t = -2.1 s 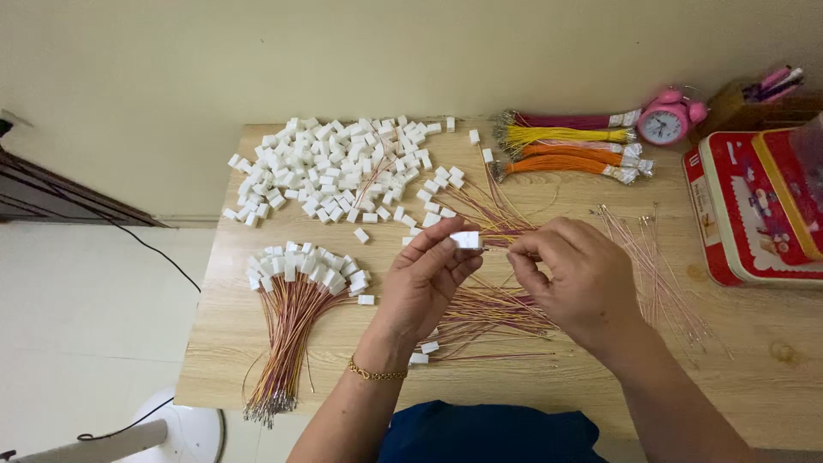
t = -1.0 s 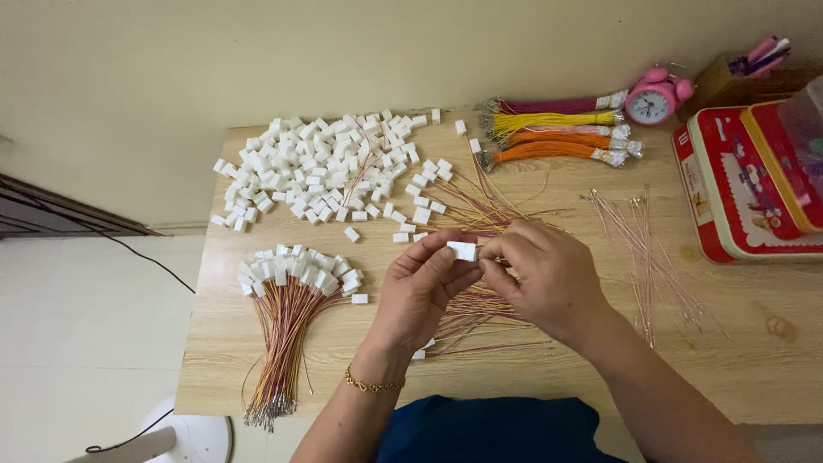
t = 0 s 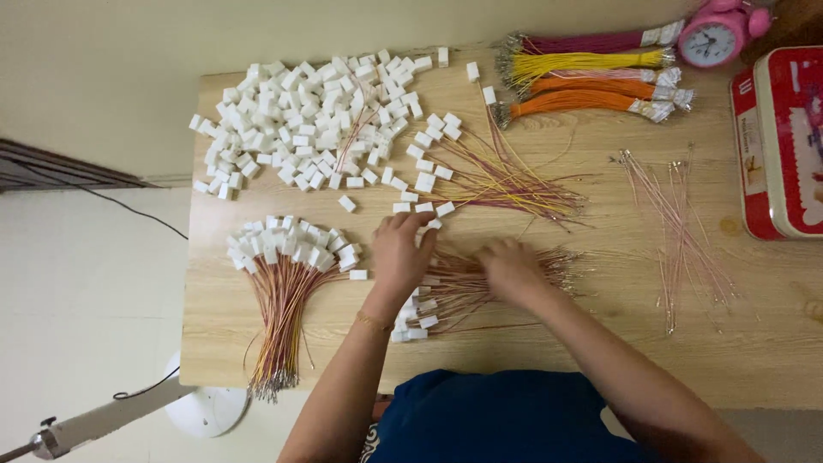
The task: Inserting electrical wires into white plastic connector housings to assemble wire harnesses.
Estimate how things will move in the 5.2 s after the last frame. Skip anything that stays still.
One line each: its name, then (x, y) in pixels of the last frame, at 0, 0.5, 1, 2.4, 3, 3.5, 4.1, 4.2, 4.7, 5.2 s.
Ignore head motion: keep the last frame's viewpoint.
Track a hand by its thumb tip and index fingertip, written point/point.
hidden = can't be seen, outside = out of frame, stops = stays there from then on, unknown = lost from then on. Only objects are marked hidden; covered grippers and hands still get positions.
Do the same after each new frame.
white connector housing with wires: (433, 224) (446, 224) (405, 185) (473, 202) (468, 213) (470, 213) (483, 222) (483, 222) (470, 233) (416, 248)
thin pink wire: hidden hidden hidden (580, 227) (544, 237) (547, 239) (546, 244) (543, 246) (531, 242) (496, 263)
left hand: (435, 234)/(434, 218) (447, 233)/(442, 221) (401, 193)/(400, 163) (453, 205)/(466, 193) (442, 207)/(457, 216) (445, 207)/(464, 216) (460, 213)/(468, 222) (462, 216)/(470, 222) (454, 225)/(456, 222) (412, 254)/(408, 254)
right hand: (485, 268)/(477, 259) (613, 245)/(611, 234) (647, 204)/(654, 204) (561, 234)/(557, 226) (525, 232)/(527, 228) (530, 229)/(532, 237) (524, 233)/(525, 239) (519, 236)/(522, 245) (510, 247)/(513, 214) (529, 280)/(526, 276)

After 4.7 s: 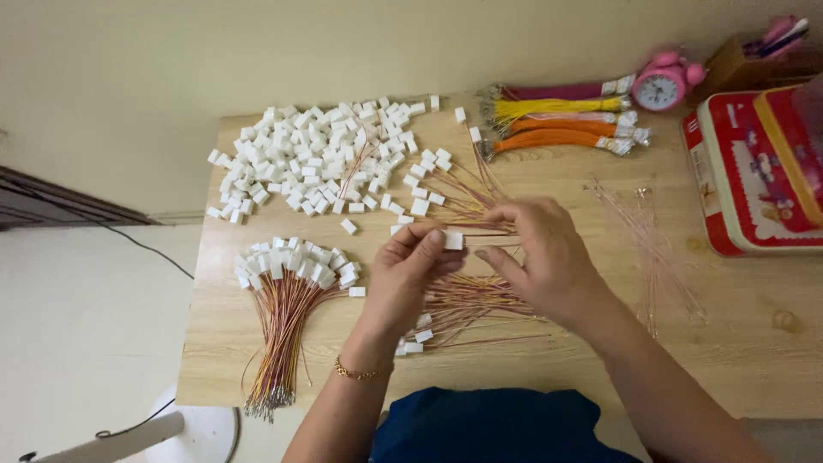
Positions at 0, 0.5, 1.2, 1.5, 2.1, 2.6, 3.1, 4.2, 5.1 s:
white connector housing with wires: (451, 240) (405, 268) hidden hidden hidden hidden hidden hidden hidden
white connector housing with wires: (424, 232) (424, 232) (423, 233) (427, 227) (394, 150) (409, 236) (409, 233) (425, 234) (439, 221)
thin pink wire: (504, 246) (480, 280) hidden hidden hidden hidden hidden hidden hidden
left hand: (437, 232)/(438, 231) (401, 273)/(398, 274) (425, 245)/(417, 231) (433, 238)/(425, 225) (375, 164)/(373, 155) (393, 244)/(401, 234) (390, 237)/(401, 232) (410, 243)/(415, 231) (430, 235)/(433, 221)
right hand: (485, 248)/(486, 218) (512, 295)/(509, 292) (555, 278)/(552, 272) (560, 270)/(555, 263) (636, 231)/(639, 226) (609, 220)/(613, 223) (646, 233)/(651, 233) (653, 220)/(658, 232) (689, 158)/(687, 146)

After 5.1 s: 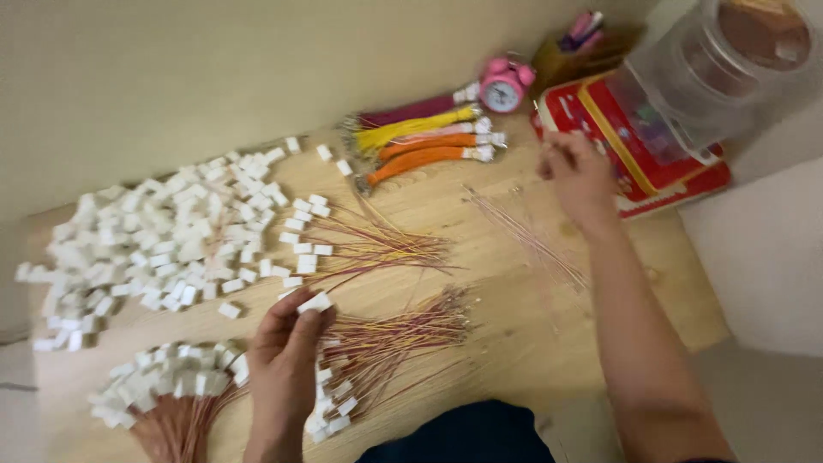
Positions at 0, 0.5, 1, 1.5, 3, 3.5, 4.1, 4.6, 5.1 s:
white connector housing with wires: (314, 304) (301, 293) (291, 313) (300, 314) hidden hidden hidden hidden hidden
white connector housing with wires: (324, 152) (324, 152) (324, 152) (324, 152) (324, 152) (324, 152) (261, 196) (158, 269) (257, 276)
thin pink wire: (545, 149) (381, 294) (362, 321) (366, 321) hidden hidden hidden hidden hidden
left hand: (310, 317)/(309, 295) (290, 306)/(287, 268) (276, 327)/(278, 291) (284, 328)/(285, 291) (280, 317)/(269, 304) (301, 184)/(305, 174) (277, 162)/(282, 151) (132, 284)/(119, 271) (261, 299)/(241, 273)
right hand: (549, 154)/(544, 141) (372, 308)/(359, 306) (347, 324)/(349, 326) (349, 311)/(356, 320) (415, 297)/(408, 290) (466, 266)/(469, 262) (527, 208)/(528, 201) (512, 189)/(516, 192) (505, 193)/(512, 193)

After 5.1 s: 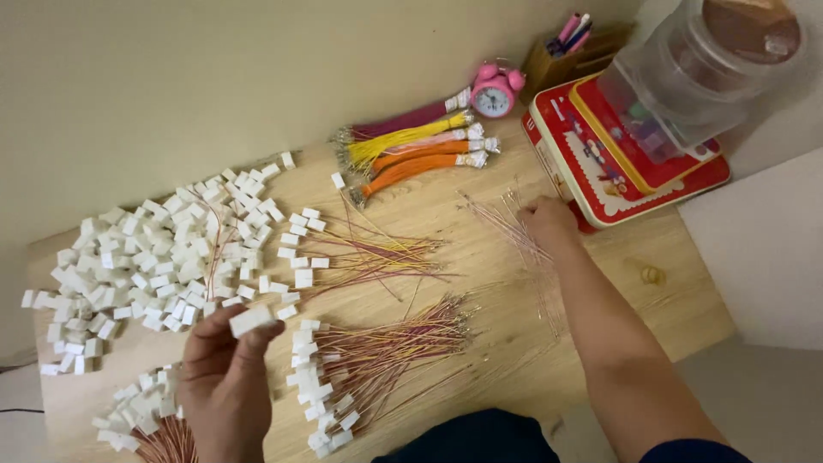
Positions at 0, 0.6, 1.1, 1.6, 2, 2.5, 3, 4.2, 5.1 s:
white connector housing with wires: (251, 320) (294, 301) (293, 312) (296, 321) (300, 317) (315, 321) (322, 323) hidden hidden
white connector housing with wires: (338, 180) (338, 180) (338, 180) (338, 180) (338, 180) (338, 180) (338, 180) (338, 180) (339, 204)
thin pink wire: (530, 224) (508, 192) (365, 322) (363, 324) (369, 328) (374, 329) (376, 330) hidden hidden
thin pink wire: hidden hidden hidden hidden hidden hidden hidden (542, 235) (586, 199)
left hand: (261, 339)/(241, 312) (288, 311)/(278, 286) (273, 323)/(274, 288) (274, 332)/(275, 297) (281, 329)/(281, 296) (300, 331)/(301, 296) (308, 330)/(309, 303) (329, 197)/(337, 172) (334, 215)/(330, 201)
right hand: (521, 213)/(530, 213) (506, 202)/(504, 189) (353, 322)/(350, 320) (362, 315)/(360, 329) (363, 320)/(361, 331) (361, 322)/(362, 332) (354, 332)/(355, 332) (536, 222)/(542, 219) (589, 203)/(592, 199)

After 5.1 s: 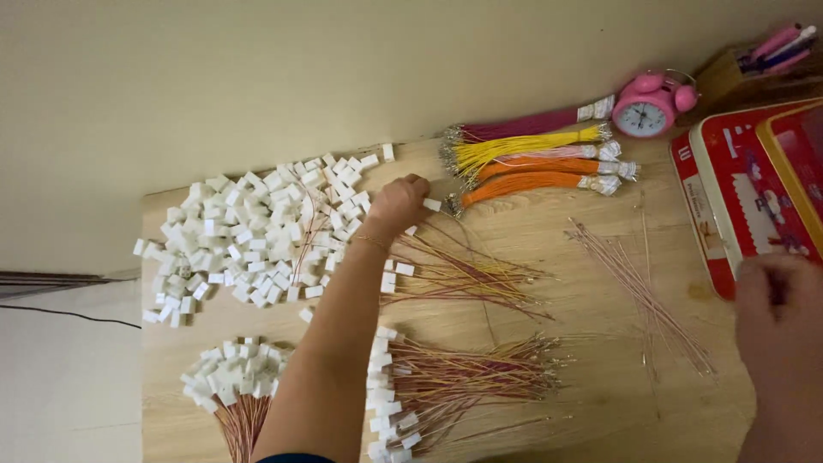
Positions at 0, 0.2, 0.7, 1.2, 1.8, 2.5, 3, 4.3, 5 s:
white connector housing with wires: (432, 203) (435, 215) (377, 334) (361, 374) (370, 403) (381, 416) (407, 451) hidden hidden
white connector housing with wires: (383, 243) (383, 243) (383, 243) (383, 243) (383, 243) (383, 243) (383, 243) (383, 243) (411, 216)
thin pink wire: (748, 264) (753, 266) (592, 326) (469, 382) (474, 355) (476, 365) (486, 366) hidden hidden
left hand: (423, 210)/(421, 194) (431, 225)/(427, 211) (381, 270)/(398, 250) (355, 289)/(394, 277) (355, 298)/(401, 298) (373, 300)/(408, 304) (398, 332)/(421, 308) (364, 301)/(363, 286) (408, 220)/(407, 209)
right hand: (754, 271)/(758, 267) (757, 279)/(762, 266) (578, 347)/(580, 333) (452, 382)/(458, 380) (456, 355)/(465, 358) (450, 364)/(455, 364) (466, 362)/(477, 372) (497, 328)/(496, 318) (646, 239)/(652, 236)

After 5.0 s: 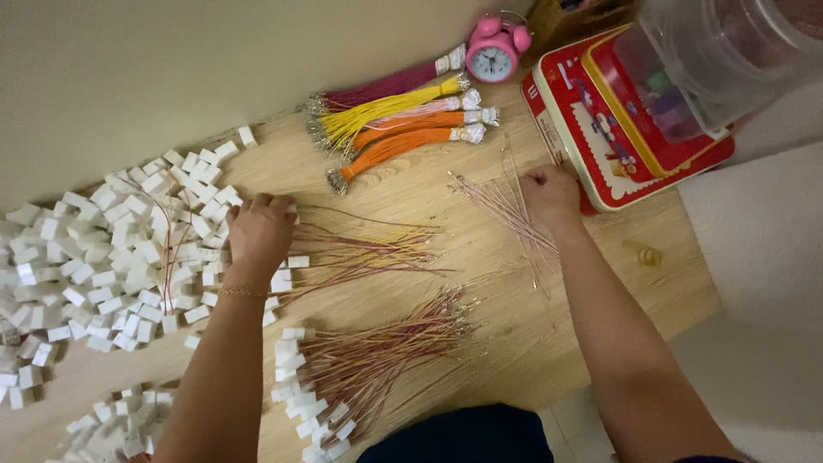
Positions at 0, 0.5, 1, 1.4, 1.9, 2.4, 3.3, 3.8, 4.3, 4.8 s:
white connector housing with wires: (291, 213) (279, 261) (201, 334) (223, 354) (223, 368) (206, 400) outside outside outside outside
thin pink wire: hidden hidden hidden hidden hidden (465, 176) (628, 137) (359, 341) (356, 329) (357, 330)
left hand: (293, 215)/(289, 203) (293, 274)/(282, 258) (204, 327)/(208, 303) (237, 338)/(235, 313) (249, 331)/(244, 300) (252, 343)/(252, 315) (248, 316)/(235, 285) (234, 333)/(227, 292) (242, 339)/(235, 303) (262, 338)/(253, 302)
right hand: (522, 184)/(527, 180) (516, 174)/(515, 179) (478, 180)/(485, 180) (460, 179)/(470, 180) (460, 166)/(469, 168) (450, 171)/(451, 175) (665, 54)/(640, 87) (342, 344)/(328, 345) (339, 323)/(341, 337) (345, 320)/(353, 329)

